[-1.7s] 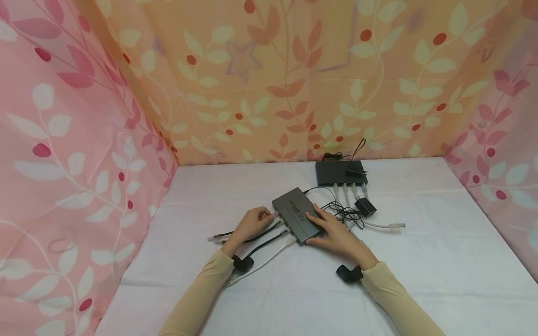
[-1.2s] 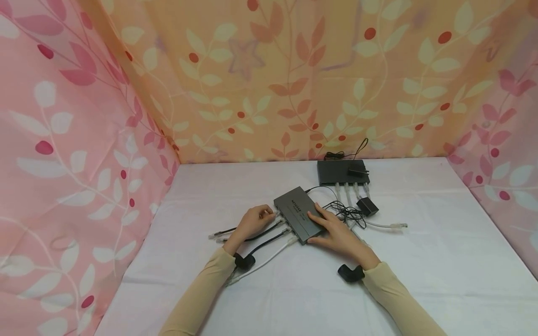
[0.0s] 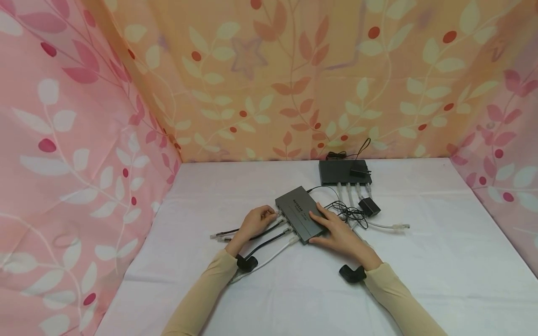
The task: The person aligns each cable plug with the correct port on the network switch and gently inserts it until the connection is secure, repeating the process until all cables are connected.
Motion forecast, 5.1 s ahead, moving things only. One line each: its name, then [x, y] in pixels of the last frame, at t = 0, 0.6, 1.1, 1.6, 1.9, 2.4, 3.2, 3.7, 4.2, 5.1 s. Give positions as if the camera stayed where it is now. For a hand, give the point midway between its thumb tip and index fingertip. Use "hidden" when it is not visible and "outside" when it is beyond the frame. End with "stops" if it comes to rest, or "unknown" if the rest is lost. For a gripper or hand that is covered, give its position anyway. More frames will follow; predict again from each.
black power adapter with cord: [369, 207] [369, 207] [369, 207] [369, 207] [369, 207] [369, 207] [368, 208] [366, 204] [341, 206] [328, 215]
left hand: [275, 216] [276, 216] [277, 215] [278, 215] [278, 215] [278, 216] [282, 211] [301, 220] [284, 207] [285, 207]

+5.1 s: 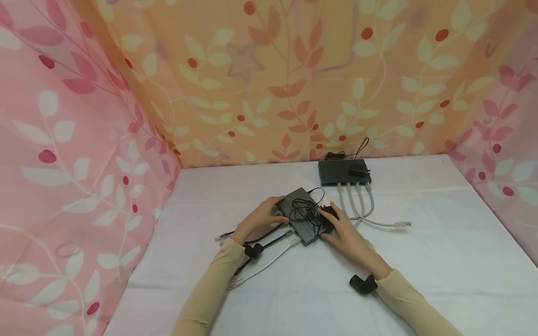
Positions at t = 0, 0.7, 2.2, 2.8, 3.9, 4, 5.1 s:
gray network switch: [304, 216] [299, 212] [285, 187] stops
black power adapter with cord: [328, 216] [321, 212] [305, 177] [305, 178] [308, 171] stops
left hand: [285, 209] [280, 206] [268, 187] stops
right hand: [319, 224] [314, 220] [301, 186] [300, 179] [306, 173] [305, 170] [310, 180]

